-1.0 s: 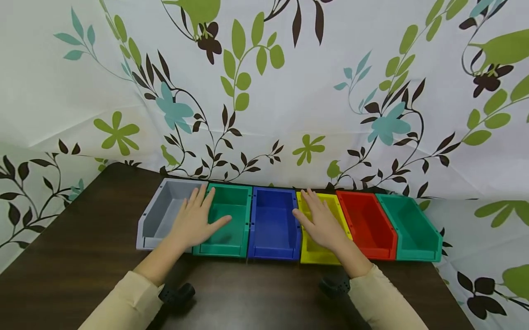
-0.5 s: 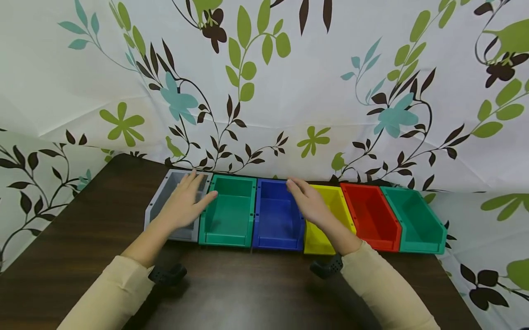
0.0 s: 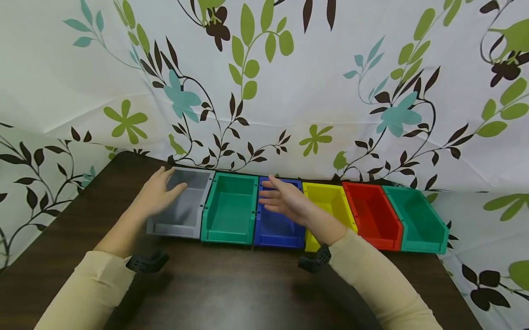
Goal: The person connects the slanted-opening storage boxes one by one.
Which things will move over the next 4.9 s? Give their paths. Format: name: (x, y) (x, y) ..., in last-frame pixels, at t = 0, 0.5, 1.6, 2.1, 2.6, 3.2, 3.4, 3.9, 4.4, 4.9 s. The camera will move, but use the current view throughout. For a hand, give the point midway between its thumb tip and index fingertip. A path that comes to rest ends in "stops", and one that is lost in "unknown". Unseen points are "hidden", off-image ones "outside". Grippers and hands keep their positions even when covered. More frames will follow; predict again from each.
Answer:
gray storage bin: (184, 204) (178, 202) (168, 201) (167, 200) (167, 201) (169, 202) (172, 201) (173, 200) (173, 202) (169, 205)
green storage bin: (231, 208) (231, 208) (225, 198) (224, 197) (225, 197) (225, 193) (226, 192) stops
left hand: (173, 176) (153, 184) (148, 185) (150, 185) (151, 186) (154, 187) (155, 187) (157, 187) (158, 187) (155, 191)
right hand: (263, 181) (250, 181) (247, 188) (248, 186) (249, 186) (247, 183) (247, 184) (252, 182) (252, 183) (249, 179)

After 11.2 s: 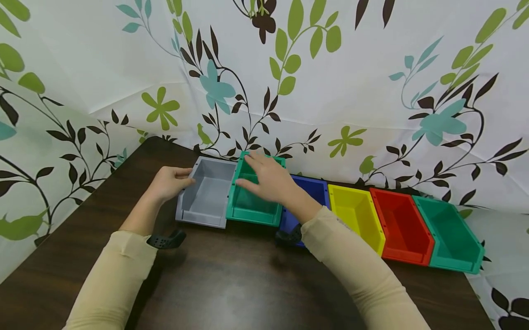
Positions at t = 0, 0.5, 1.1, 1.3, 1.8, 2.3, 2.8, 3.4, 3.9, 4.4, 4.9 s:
gray storage bin: (207, 192) (207, 193) (207, 193) (207, 193) (207, 192) (207, 192) (209, 191) (207, 192) (197, 191) (191, 189) (183, 186)
green storage bin: (257, 189) (258, 189) (258, 191) (258, 191) (258, 192) (257, 195) (257, 198) (257, 200) (245, 198) (235, 197) (236, 197)
left hand: (187, 176) (188, 176) (189, 176) (188, 176) (188, 176) (189, 176) (188, 175) (187, 176) (175, 174) (166, 166) (212, 178)
right hand: (239, 168) (228, 180) unknown

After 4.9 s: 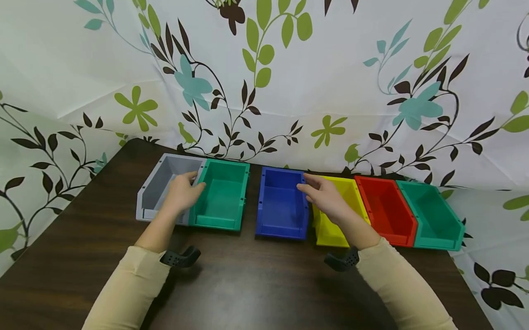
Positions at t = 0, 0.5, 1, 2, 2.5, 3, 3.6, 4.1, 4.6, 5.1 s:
blue storage bin: (283, 204) (275, 201) (273, 199) (270, 190) (268, 188) (267, 188) (266, 188) (267, 189) (267, 191) (266, 193)
right hand: (300, 180) (294, 186) (293, 184) (292, 176) (287, 173) (281, 168) (240, 184) (240, 185) (239, 189) (239, 191)

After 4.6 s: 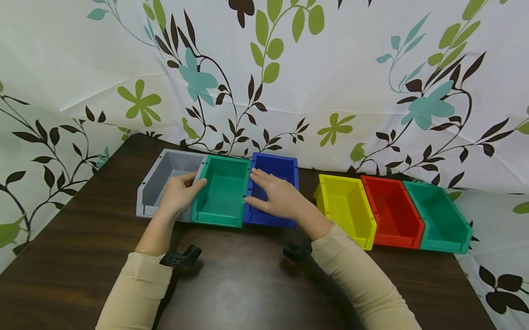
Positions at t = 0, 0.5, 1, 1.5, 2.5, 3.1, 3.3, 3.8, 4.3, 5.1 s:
blue storage bin: (272, 190) (271, 192) (271, 195) (271, 197) (264, 197) stops
yellow storage bin: (346, 211) (346, 211) (346, 211) (346, 211) (347, 212) (331, 210) (330, 210) (328, 204) (319, 194) (316, 192)
left hand: (195, 176) (195, 176) (195, 176) (194, 175) (188, 173) (226, 177) (233, 179) stops
right hand: (244, 188) (244, 190) (243, 194) (245, 195) (371, 182) (355, 190) (349, 197) (347, 192) (340, 182) (337, 180)

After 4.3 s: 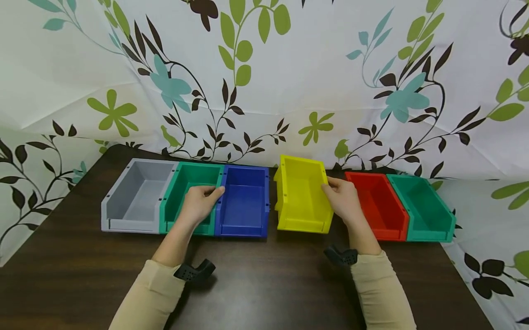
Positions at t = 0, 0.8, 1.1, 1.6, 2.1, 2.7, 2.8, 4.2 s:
right hand: (323, 181) (319, 178) (319, 178) (320, 179) (323, 177) (282, 188) (279, 190) (274, 201)

